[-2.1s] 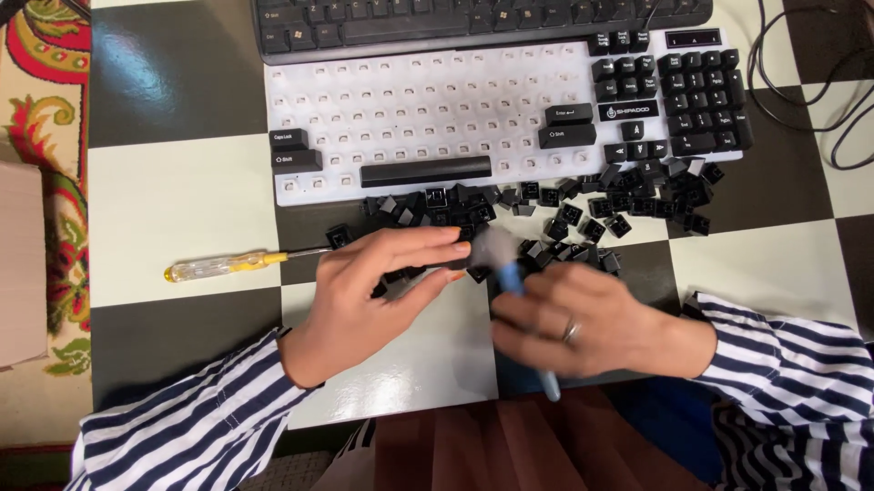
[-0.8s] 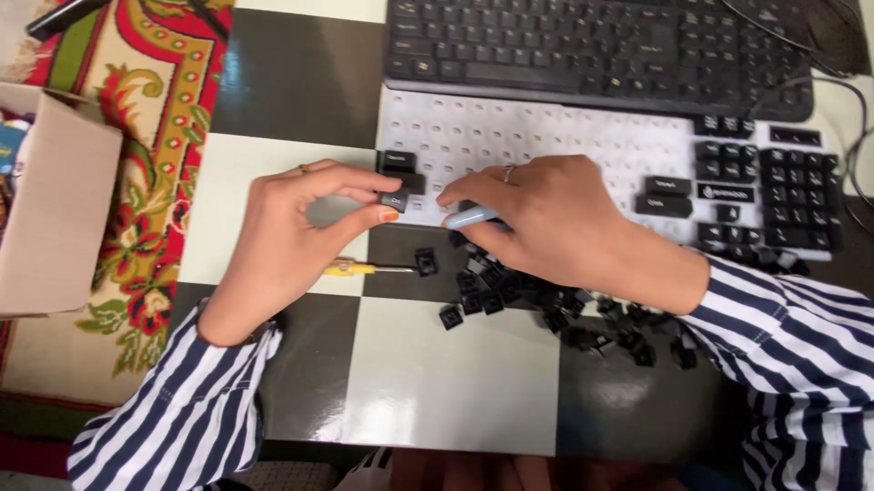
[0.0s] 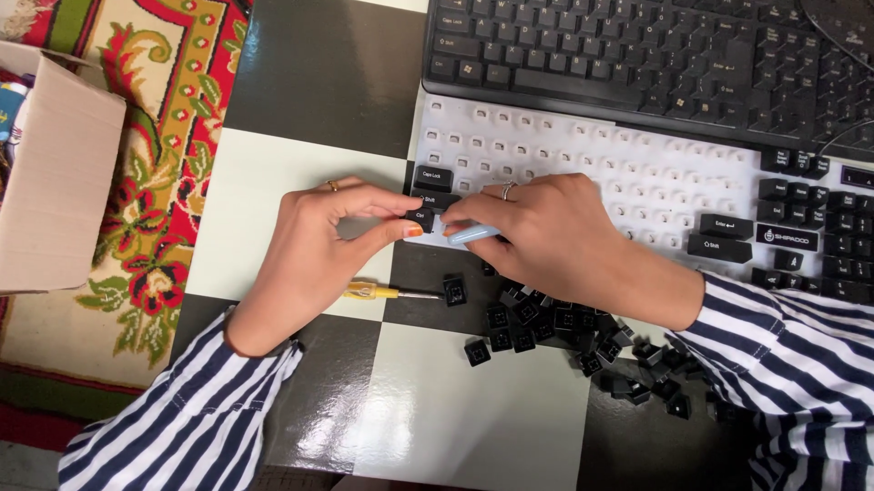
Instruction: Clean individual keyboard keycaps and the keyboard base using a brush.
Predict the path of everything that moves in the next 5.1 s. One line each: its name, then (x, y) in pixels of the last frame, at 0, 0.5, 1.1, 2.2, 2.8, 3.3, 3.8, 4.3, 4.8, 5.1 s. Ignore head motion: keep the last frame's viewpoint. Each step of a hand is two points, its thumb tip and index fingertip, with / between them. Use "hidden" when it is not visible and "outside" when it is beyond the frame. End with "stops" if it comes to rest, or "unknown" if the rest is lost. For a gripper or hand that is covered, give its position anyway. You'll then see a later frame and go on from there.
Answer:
blue-handled brush: (486, 230) (482, 238) (471, 242) (546, 327) (605, 332) (641, 361) (661, 432) (622, 478) (619, 450) (615, 463)
black Alt keycap: hidden hidden hidden hidden (491, 298) (552, 323) (607, 373) (603, 367) (600, 373) (598, 377)
left hand: (409, 227)/(413, 200) (412, 238)/(411, 205) (411, 234)/(406, 208) (474, 313)/(485, 286) (481, 303)/(500, 284) (534, 331)/(550, 308) (603, 395)/(598, 363) (591, 389)/(570, 356) (592, 403)/(570, 364) (589, 408)/(567, 368)
right hand: (470, 235)/(459, 224) (450, 245)/(438, 216) (449, 242)/(432, 220) (557, 331)/(496, 292) (573, 328)/(568, 304) (590, 351)/(588, 304) (636, 381)/(634, 362) outside (611, 486)/outside (609, 483)/outside

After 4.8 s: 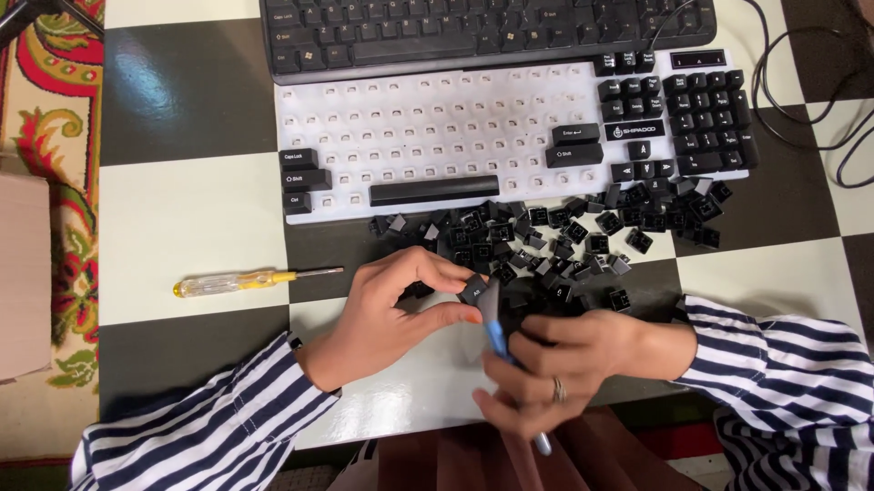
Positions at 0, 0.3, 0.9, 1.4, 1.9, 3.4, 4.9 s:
blue-handled brush: (503, 352) (506, 366) (514, 358) (509, 332) (495, 364) (522, 337) (583, 181)
black Alt keycap: (474, 291) (473, 295) (472, 297) (472, 295) (463, 284) (485, 292) (520, 177)
left hand: (475, 320)/(445, 290) (473, 324)/(443, 295) (473, 324)/(441, 294) (469, 319)/(439, 292) (462, 297)/(453, 257) (468, 298)/(477, 272) (517, 178)/(523, 150)
right hand: (502, 385)/(486, 392) (506, 385)/(488, 401) (505, 374)/(485, 390) (498, 366)/(481, 378) (496, 375)/(474, 394) (500, 376)/(496, 363) (546, 188)/(546, 149)

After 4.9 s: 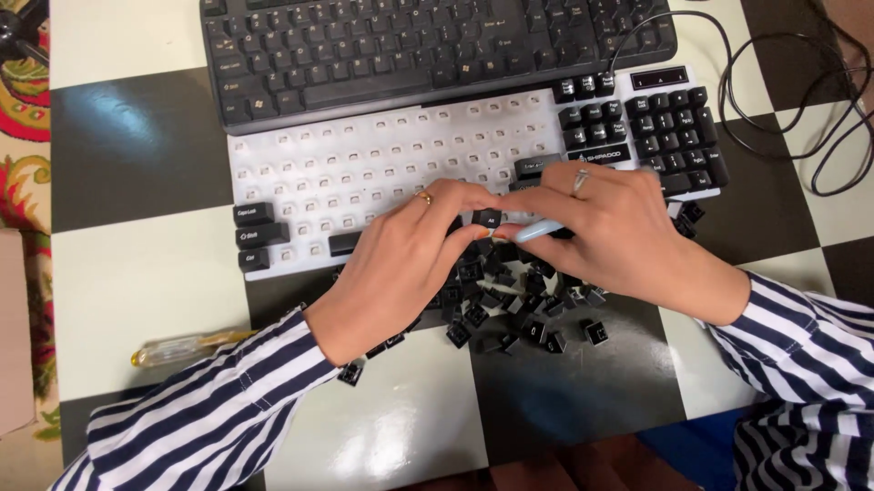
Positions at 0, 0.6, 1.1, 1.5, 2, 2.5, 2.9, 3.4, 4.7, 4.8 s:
blue-handled brush: (549, 226) (533, 214) (528, 218) (531, 227) (589, 210) (585, 315) (577, 307) (582, 316) (599, 303) (597, 304)
left hand: (478, 231)/(482, 202) (476, 220)/(466, 193) (473, 222)/(464, 198) (475, 232)/(466, 211) (490, 234)/(476, 195) (495, 388)/(477, 285) (476, 333)/(472, 302) (456, 307)/(467, 284) (467, 384)/(455, 324) (454, 388)/(439, 310)
right hand: (512, 234)/(508, 196) (516, 229)/(499, 197) (509, 232)/(500, 205) (513, 244)/(496, 207) (532, 230)/(525, 181) (570, 371)/(531, 255) (541, 328)/(520, 257) (537, 314)/(519, 288) (542, 313)/(550, 280) (544, 308)/(539, 270)

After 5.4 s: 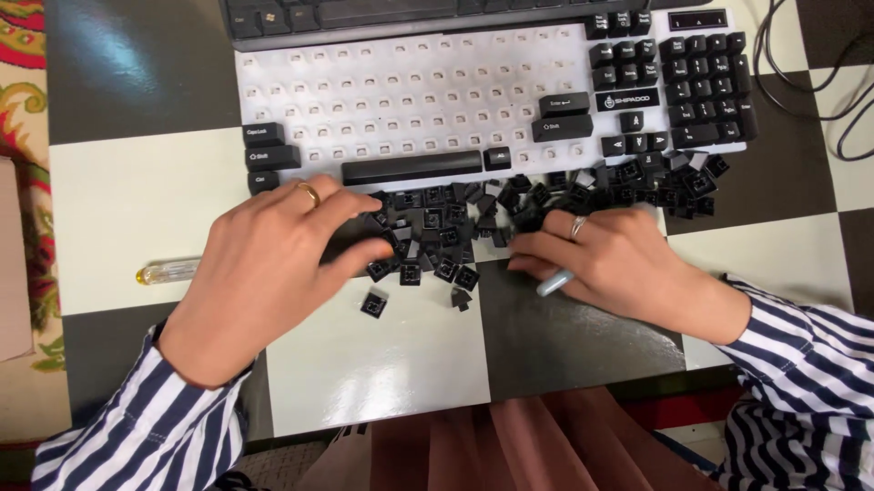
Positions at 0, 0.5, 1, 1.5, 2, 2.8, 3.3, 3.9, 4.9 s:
blue-handled brush: (563, 278) (463, 231) (433, 206) (459, 216) (499, 227) (600, 265) (553, 317) (521, 282) (492, 337)
black Tab keycap: hidden hidden hidden (416, 218) (431, 256) (472, 257) (457, 240) (446, 223) (463, 245)
left hand: (381, 249)/(361, 207) (366, 236)/(359, 214) (384, 228)/(374, 199) (393, 230)/(396, 208) (442, 271)/(417, 244) (470, 268)/(470, 238) (463, 255)/(447, 207) (451, 240)/(428, 188) (453, 260)/(449, 222)
right hand: (520, 273)/(523, 249) (467, 225)/(417, 186) (436, 210)/(432, 193) (457, 225)/(435, 197) (456, 256)/(447, 234) (532, 253)/(515, 235) (526, 387)/(536, 316) (513, 304)/(514, 295) (492, 326)/(481, 342)

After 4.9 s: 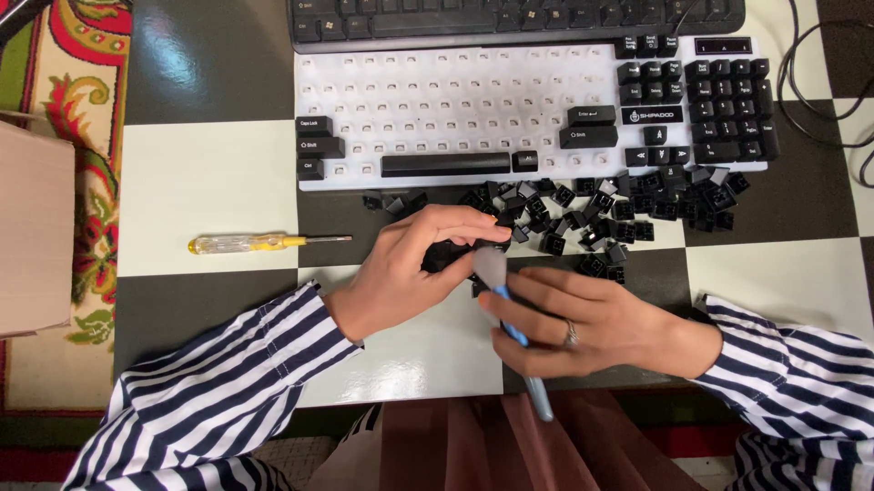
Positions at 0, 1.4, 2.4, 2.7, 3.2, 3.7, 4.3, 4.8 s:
blue-handled brush: (515, 331) (535, 296) (549, 285) (551, 267) (517, 316) (530, 306) (541, 315) (554, 292)
black Tab keycap: (493, 241) (487, 218) (486, 226) (484, 227) (485, 225) (478, 233) (478, 241) (479, 253)
left hand: (481, 256)/(482, 218) (469, 232)/(465, 172) (468, 237)/(463, 183) (467, 239)/(462, 186) (468, 237)/(466, 186) (464, 238)/(478, 190) (464, 248)/(480, 193) (470, 261)/(467, 199)
right hand: (515, 322)/(504, 334) (534, 298)/(513, 287) (526, 295)/(521, 280) (535, 291)/(514, 277) (516, 308)/(501, 308) (519, 343)/(507, 323) (524, 339)/(522, 315) (526, 325)/(523, 300)

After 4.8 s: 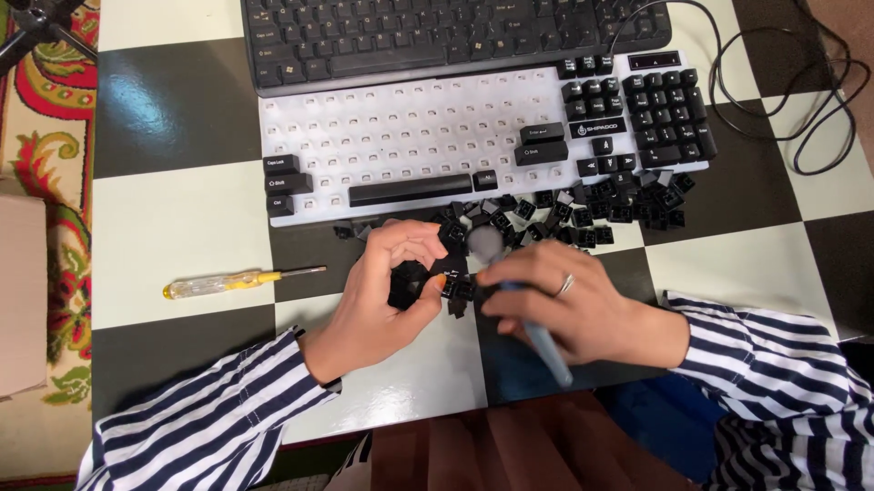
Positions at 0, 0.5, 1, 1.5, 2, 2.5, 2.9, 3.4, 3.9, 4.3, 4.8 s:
blue-handled brush: (522, 308) (515, 333) (500, 330) (513, 327) (492, 335) (500, 334) (510, 316) (511, 345) (491, 328) (485, 329) (506, 317)
black Tab keycap: (448, 277) (442, 271) (440, 280) (440, 281) (445, 274) (452, 265) (457, 265) (453, 264) (448, 260) (452, 260) (454, 266)
left hand: (441, 285)/(431, 228) (450, 288)/(426, 247) (452, 292)/(431, 259) (451, 291)/(430, 258) (445, 291)/(430, 240) (438, 277)/(430, 240) (441, 279)/(434, 243) (441, 279)/(432, 246) stops
right hand: (499, 342)/(493, 319) (498, 359)/(492, 331) (491, 346)/(476, 332) (491, 346)/(488, 320) (488, 350)/(475, 341) (485, 355)/(479, 331) (491, 333)/(488, 311) (488, 355)/(490, 332) (495, 344)/(472, 339) (499, 346)/(469, 344) (520, 343)/(482, 321)

